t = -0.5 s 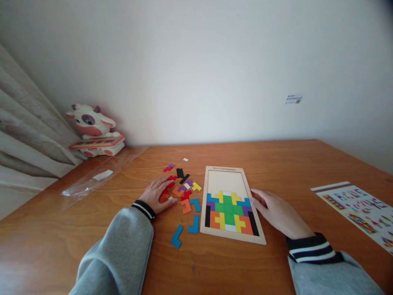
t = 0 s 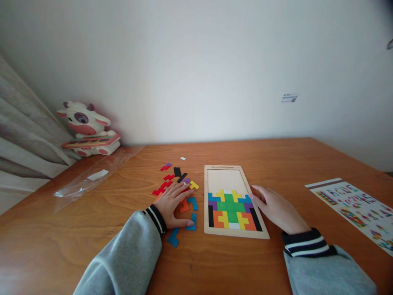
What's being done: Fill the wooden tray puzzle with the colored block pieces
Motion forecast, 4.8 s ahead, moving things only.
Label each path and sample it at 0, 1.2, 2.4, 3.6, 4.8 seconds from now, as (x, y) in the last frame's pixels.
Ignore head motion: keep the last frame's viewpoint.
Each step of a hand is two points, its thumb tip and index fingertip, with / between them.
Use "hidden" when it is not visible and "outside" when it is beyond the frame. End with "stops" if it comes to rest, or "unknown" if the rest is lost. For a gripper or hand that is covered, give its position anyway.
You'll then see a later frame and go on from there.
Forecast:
red zigzag block: (166, 185) (167, 188) (164, 187) (162, 179) (206, 184)
red zigzag block: (183, 194) (183, 194) (185, 194) (219, 175) (246, 180)
blue L-shaped block: (192, 224) (191, 212) stops
left hand: (190, 224)/(193, 191) (166, 186)/(165, 185) (163, 190)/(168, 186) (162, 179)/(163, 177) (203, 187)/(206, 180)
right hand: (251, 194)/(251, 187) (251, 196)/(248, 186) (187, 196)/(184, 192) (216, 177)/(220, 178) (245, 180)/(244, 181)

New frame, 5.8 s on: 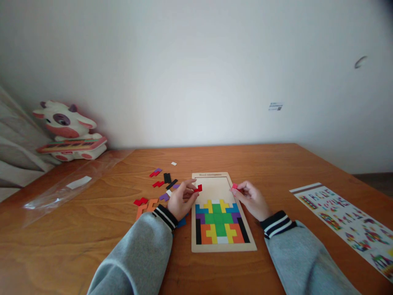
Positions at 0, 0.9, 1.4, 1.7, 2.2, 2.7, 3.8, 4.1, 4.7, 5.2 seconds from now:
wooden puzzle tray: (219, 209) (219, 209) (219, 209) (219, 209) (219, 209) (219, 209) (219, 209) (219, 209) (218, 210) (205, 212)
red zigzag block: (198, 188) (201, 186) (203, 193) (202, 196) (206, 199) (204, 201) (185, 204) stops
red zigzag block: (236, 187) (237, 183) (235, 184) (234, 186) (235, 185) (232, 188) (233, 199) (217, 202) stops
left hand: (198, 193)/(195, 182) (197, 193)/(199, 190) (196, 196)/(200, 194) (197, 196)/(200, 191) (199, 199)/(204, 192) (197, 203)/(204, 198) (199, 203)/(204, 199) (201, 203)/(205, 199) (159, 193)/(158, 185) (170, 192)/(173, 182)
right hand: (233, 190)/(238, 191) (234, 187)/(229, 183) (235, 187)/(234, 180) (232, 189)/(232, 178) (233, 188)/(230, 181) (232, 190)/(228, 182) (231, 197)/(231, 197) (231, 193)/(229, 189) (227, 180)/(226, 178) (217, 182)/(215, 180)

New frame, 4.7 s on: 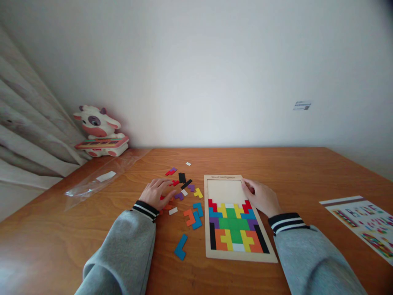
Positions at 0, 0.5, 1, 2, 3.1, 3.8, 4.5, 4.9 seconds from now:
wooden puzzle tray: (233, 215) (219, 214) (228, 218) stops
blue L-shaped block: (198, 208) (198, 208) (198, 208) (198, 208) (210, 207) (228, 189) (217, 202) (217, 205)
blue L-shaped block: (197, 222) (197, 222) (197, 222) (197, 222) hidden (189, 209) (195, 211) (195, 211)
left hand: (175, 191)/(174, 183) (185, 191)/(188, 182) (180, 193)/(183, 189) (194, 223)/(197, 200) (209, 220)/(211, 206) (187, 212)/(192, 207) (190, 210)/(195, 209) (190, 210)/(195, 209)
right hand: (244, 184)/(242, 181) (232, 185)/(230, 182) (241, 188)/(238, 185) (242, 188)/(240, 186) (208, 214)/(210, 219) (231, 192)/(229, 189) (220, 198)/(217, 200) (219, 201)/(217, 202)

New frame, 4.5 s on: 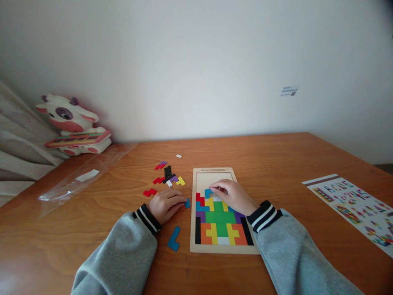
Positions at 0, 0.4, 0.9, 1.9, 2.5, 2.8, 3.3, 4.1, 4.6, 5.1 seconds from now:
blue L-shaped block: (187, 203) (187, 203) (187, 211) hidden (205, 197) (219, 184) (226, 179) (224, 191) (223, 193) (224, 196)
left hand: (182, 203)/(187, 201) (182, 203)/(187, 201) (184, 204)/(188, 199) (183, 203)/(189, 200) (200, 197)/(201, 192) (198, 194)/(199, 194) (196, 194)/(197, 194) (197, 195)/(196, 191) (198, 195)/(196, 191) (192, 192)/(190, 188)
right hand: (211, 188)/(209, 190) (211, 191)/(208, 193) (223, 177)/(220, 178) (223, 178)/(219, 180) (207, 203)/(204, 196) (220, 185)/(218, 186) (226, 179)/(223, 177) (224, 187)/(221, 187) (223, 192)/(218, 191) (228, 180)/(221, 178)

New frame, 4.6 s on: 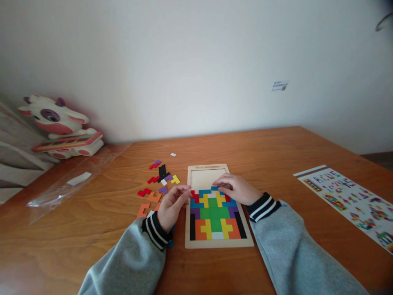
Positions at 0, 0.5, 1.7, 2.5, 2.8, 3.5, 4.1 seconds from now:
orange U-shaped block: (154, 197) (154, 197) (157, 197) (158, 197) (158, 197) (155, 190) (156, 189)
left hand: (191, 192)/(190, 188) (185, 190)/(184, 186) (155, 201)/(157, 191) (158, 203)/(159, 192) (159, 203)/(159, 191) (156, 194)/(159, 186) (157, 191)/(159, 185)
right hand: (217, 188)/(212, 187) (221, 176)/(215, 174) (222, 175)/(219, 174) (222, 175)/(219, 175) (222, 175)/(219, 176) (221, 176)/(219, 177) (221, 178)/(218, 180)

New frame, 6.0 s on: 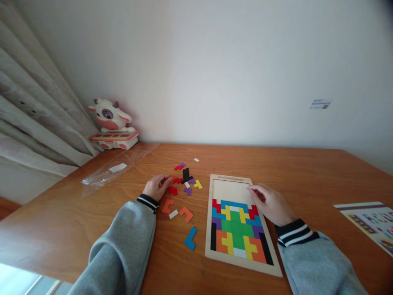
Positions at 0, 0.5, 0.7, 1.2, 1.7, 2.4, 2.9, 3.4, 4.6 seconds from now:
orange U-shaped block: (170, 181) (178, 175) (180, 174) (197, 177) (189, 188) (189, 188) (189, 188) (189, 188) hidden
yellow T-shaped block: (198, 184) (198, 184) (198, 184) (198, 184) (198, 184) (198, 184) (202, 191) hidden (209, 191)
left hand: (171, 179)/(170, 181) (177, 179)/(175, 173) (182, 178)/(177, 173) (197, 183)/(193, 178) (184, 184)/(186, 182) (196, 211)/(199, 205) (202, 202)/(208, 194) (199, 199)/(208, 192) (207, 194)/(206, 191)

